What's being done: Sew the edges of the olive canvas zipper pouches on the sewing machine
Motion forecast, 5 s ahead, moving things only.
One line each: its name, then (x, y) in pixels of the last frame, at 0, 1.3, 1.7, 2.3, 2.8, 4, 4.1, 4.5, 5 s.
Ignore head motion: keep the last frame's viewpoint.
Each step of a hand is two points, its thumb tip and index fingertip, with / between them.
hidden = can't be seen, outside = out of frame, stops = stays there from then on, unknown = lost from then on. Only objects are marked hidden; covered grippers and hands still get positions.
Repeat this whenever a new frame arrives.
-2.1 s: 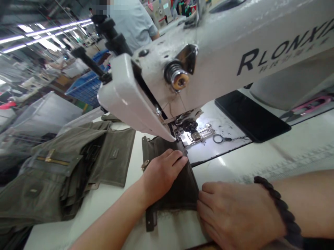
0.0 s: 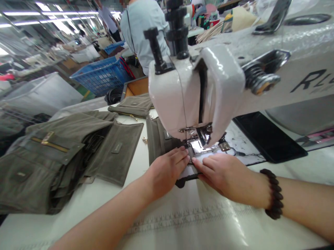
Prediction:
olive canvas zipper pouch: (168, 144) (162, 133) (155, 146) (161, 178) (163, 180) (159, 159) (158, 159) (158, 150) (155, 146)
left hand: (183, 166)/(190, 159) (174, 155)/(178, 145) (159, 174)/(176, 162) (195, 200)/(200, 182) (191, 202)/(198, 186) (190, 169)/(195, 163) (189, 167)/(194, 161) (187, 161)/(190, 158) (180, 152)/(185, 150)
right hand: (200, 173)/(194, 162) (199, 174)/(194, 163) (202, 173)/(190, 159) (203, 173)/(195, 166) (222, 197)/(209, 186) (208, 167)/(207, 170) (207, 165)/(206, 168) (206, 159)/(203, 160) (203, 160)/(207, 159)

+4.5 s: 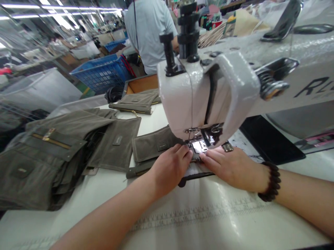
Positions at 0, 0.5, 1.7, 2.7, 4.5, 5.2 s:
olive canvas zipper pouch: (160, 149) (157, 146) (159, 145) (158, 144) (135, 108) (135, 108)
olive canvas zipper pouch: (115, 144) (115, 144) (115, 144) (115, 144) (115, 145) (147, 198)
left hand: (188, 161)/(192, 158) (182, 152)/(186, 150) (187, 160)/(188, 158) (186, 157)/(189, 153) (109, 143)/(108, 141) (150, 230)/(158, 214)

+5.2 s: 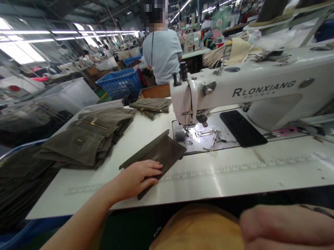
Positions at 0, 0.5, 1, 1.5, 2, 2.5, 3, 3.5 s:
olive canvas zipper pouch: (155, 159) (154, 167) (142, 178) (108, 194) (151, 190) (163, 192) (165, 191) (167, 189)
left hand: (156, 177)/(161, 172) (165, 147)/(165, 142) (149, 155)/(151, 148) (123, 168)/(129, 158) (159, 180)/(166, 162) (177, 164)/(179, 163) (178, 160)/(177, 161) (180, 157)/(178, 158)

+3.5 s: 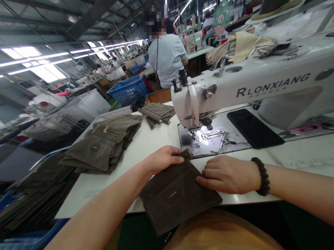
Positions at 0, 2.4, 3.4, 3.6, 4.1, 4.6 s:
olive canvas zipper pouch: (176, 194) (170, 168) (170, 166) (171, 167) (174, 146) (179, 150)
left hand: (187, 161)/(186, 162) (183, 145)/(184, 146) (182, 143)/(184, 144) (183, 143)/(185, 146) (184, 128)/(186, 127) (190, 130)/(194, 124)
right hand: (207, 184)/(199, 183) (217, 154)/(207, 156) (198, 160)/(193, 160) (201, 163)/(196, 162) (194, 146)/(195, 149) (205, 155)/(203, 157)

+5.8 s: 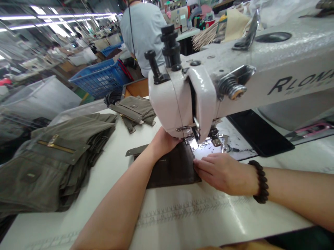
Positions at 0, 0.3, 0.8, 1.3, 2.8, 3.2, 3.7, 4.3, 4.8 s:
olive canvas zipper pouch: (170, 165) (169, 165) (168, 161) (164, 155) (159, 154) (158, 147) (157, 139) (155, 137) (156, 137)
left hand: (183, 134)/(188, 128) (182, 136)/(187, 130) (179, 133)/(183, 132) unknown
right hand: (202, 173)/(201, 176) (202, 174)/(198, 175) (199, 169)/(194, 169) (199, 162)/(194, 162) (203, 174)/(207, 173) (198, 168)/(197, 163) (197, 163)/(194, 155) stops

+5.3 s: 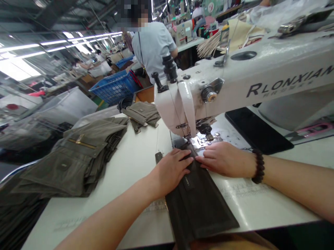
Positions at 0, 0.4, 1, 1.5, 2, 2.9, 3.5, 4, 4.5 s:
olive canvas zipper pouch: (194, 191) (193, 190) (187, 187) (183, 193) (180, 174) (173, 144) (166, 131) (166, 130) (162, 163)
left hand: (189, 170)/(193, 160) (189, 169)/(192, 160) (211, 239)/(215, 224) (202, 247)/(208, 219) (200, 222)/(207, 205) (186, 166)/(191, 160) (183, 145)/(185, 143) (182, 144)/(185, 142) (202, 184)/(194, 165)
right hand: (201, 165)/(198, 160) (202, 167)/(200, 162) (239, 223)/(221, 206) (237, 249)/(219, 230) (218, 220)/(220, 224) (198, 163)/(203, 167) (200, 156)/(196, 155) (199, 156)/(197, 155) (202, 184)/(198, 172)

